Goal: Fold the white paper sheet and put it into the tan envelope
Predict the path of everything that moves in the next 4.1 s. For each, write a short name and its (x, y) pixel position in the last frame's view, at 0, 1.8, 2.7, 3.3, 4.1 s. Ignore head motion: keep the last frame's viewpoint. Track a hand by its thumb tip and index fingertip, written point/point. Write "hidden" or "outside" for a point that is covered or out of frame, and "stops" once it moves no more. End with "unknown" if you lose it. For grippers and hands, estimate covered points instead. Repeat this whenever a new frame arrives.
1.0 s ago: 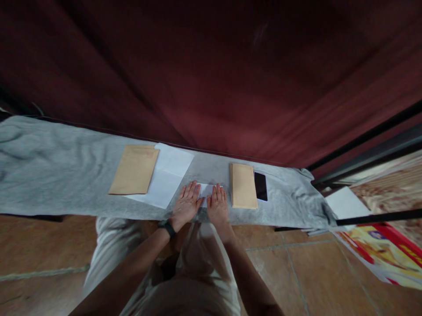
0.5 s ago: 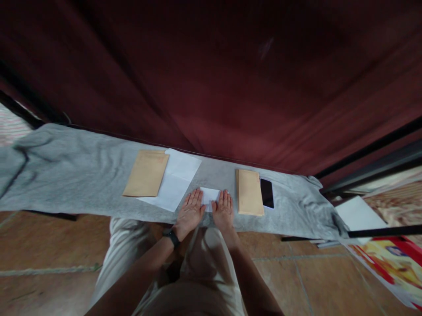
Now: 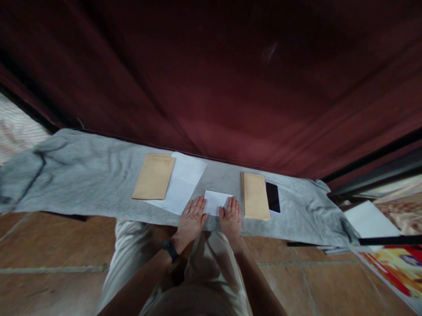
tan envelope: (154, 177) (161, 183) (186, 197) (195, 202) (199, 207)
left hand: (206, 215)/(206, 202) (149, 188)/(143, 190) unknown
right hand: (221, 209)/(230, 199) (213, 213)/(215, 201) (202, 210)/(200, 206) (214, 210)/(210, 211) (220, 215)/(215, 213)

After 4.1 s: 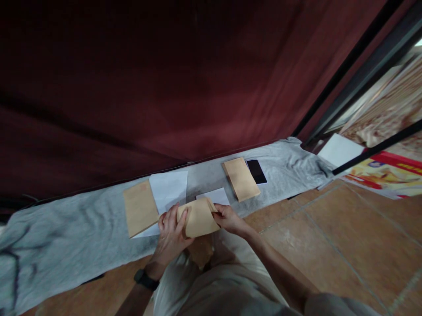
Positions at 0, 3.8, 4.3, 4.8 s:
tan envelope: (191, 219) (192, 242) (177, 231) (178, 222)
left hand: (190, 230)/(187, 210) (190, 251)/(199, 226) (179, 238)/(180, 214) (184, 231)/(176, 207)

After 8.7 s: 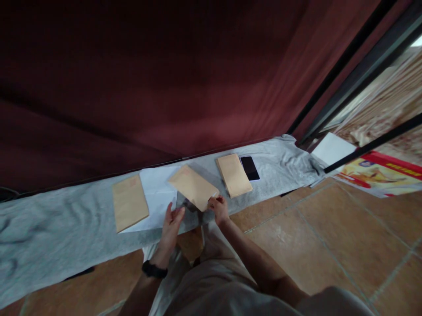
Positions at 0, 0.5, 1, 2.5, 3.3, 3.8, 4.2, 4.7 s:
tan envelope: (189, 200) (196, 190) (199, 194) (202, 194) (201, 191) stops
left hand: (184, 208)/(175, 202) (203, 208)/(199, 204) (197, 210)/(194, 201) (195, 209)/(192, 199) (194, 203)/(195, 197) (212, 184)/(211, 175) (210, 183)/(209, 174) (208, 199)/(209, 188)

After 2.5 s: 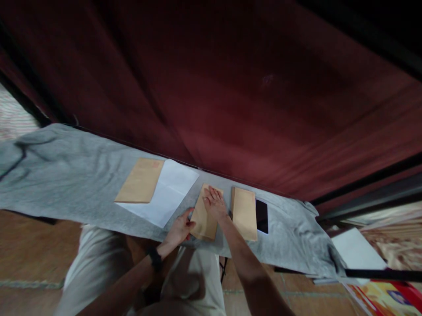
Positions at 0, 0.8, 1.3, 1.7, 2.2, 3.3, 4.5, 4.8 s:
left hand: (193, 223)/(195, 211) (196, 216)/(199, 211) (220, 208)/(223, 199) (219, 207)/(223, 197) (210, 221)/(216, 210) (206, 231)/(213, 219) (207, 242)/(214, 227) (207, 241)/(213, 227)
right hand: (206, 199)/(204, 190) (205, 223)/(206, 209) (210, 232)/(207, 219) (211, 232)/(207, 220) (212, 232)/(206, 228) (213, 231)/(207, 228) (215, 199)/(219, 191) (214, 206)/(217, 196)

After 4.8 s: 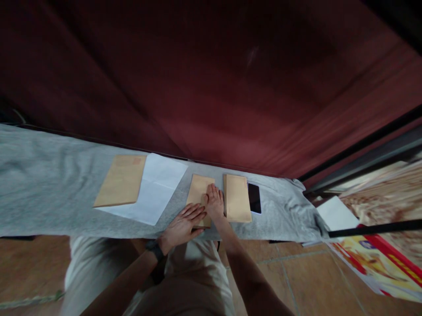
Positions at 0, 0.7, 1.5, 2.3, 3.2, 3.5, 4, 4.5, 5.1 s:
left hand: (202, 231)/(208, 216) (202, 230)/(207, 215) (200, 228)/(206, 217) (192, 223)/(198, 218) (190, 230)/(200, 224) (188, 228)/(199, 224) (188, 223)/(198, 219) (187, 235)/(194, 218) (194, 225)/(196, 212)
right hand: (207, 196)/(209, 186) (199, 190)/(202, 180) (207, 211)/(206, 200) (208, 222)/(204, 224) (208, 227)/(203, 219) (212, 215)/(212, 207) (209, 206)/(206, 202) (187, 235)/(190, 216) (199, 234)/(200, 218)

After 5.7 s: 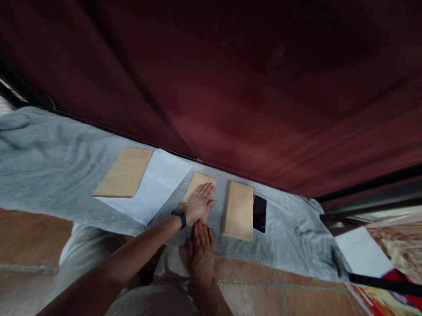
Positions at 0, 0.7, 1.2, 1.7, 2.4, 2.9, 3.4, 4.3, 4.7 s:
tan envelope: (198, 197) (199, 200) (196, 199) (195, 202) (196, 202) (198, 200) (197, 201) (198, 198) (213, 195)
left hand: (213, 202)/(215, 188) (204, 195)/(202, 182) (193, 239)/(198, 221) (192, 252)/(195, 225) (188, 256)/(193, 227) (180, 246)/(184, 222) (175, 240)/(183, 221) (183, 216)/(184, 204) (197, 220)/(198, 209)
right hand: (192, 242)/(195, 224) (192, 242)/(195, 225) (194, 243)/(194, 226) (195, 243)/(191, 226) (190, 246)/(191, 228) (196, 244)/(198, 229) (177, 241)/(182, 223) (192, 234)/(193, 222) (207, 218)/(204, 215)

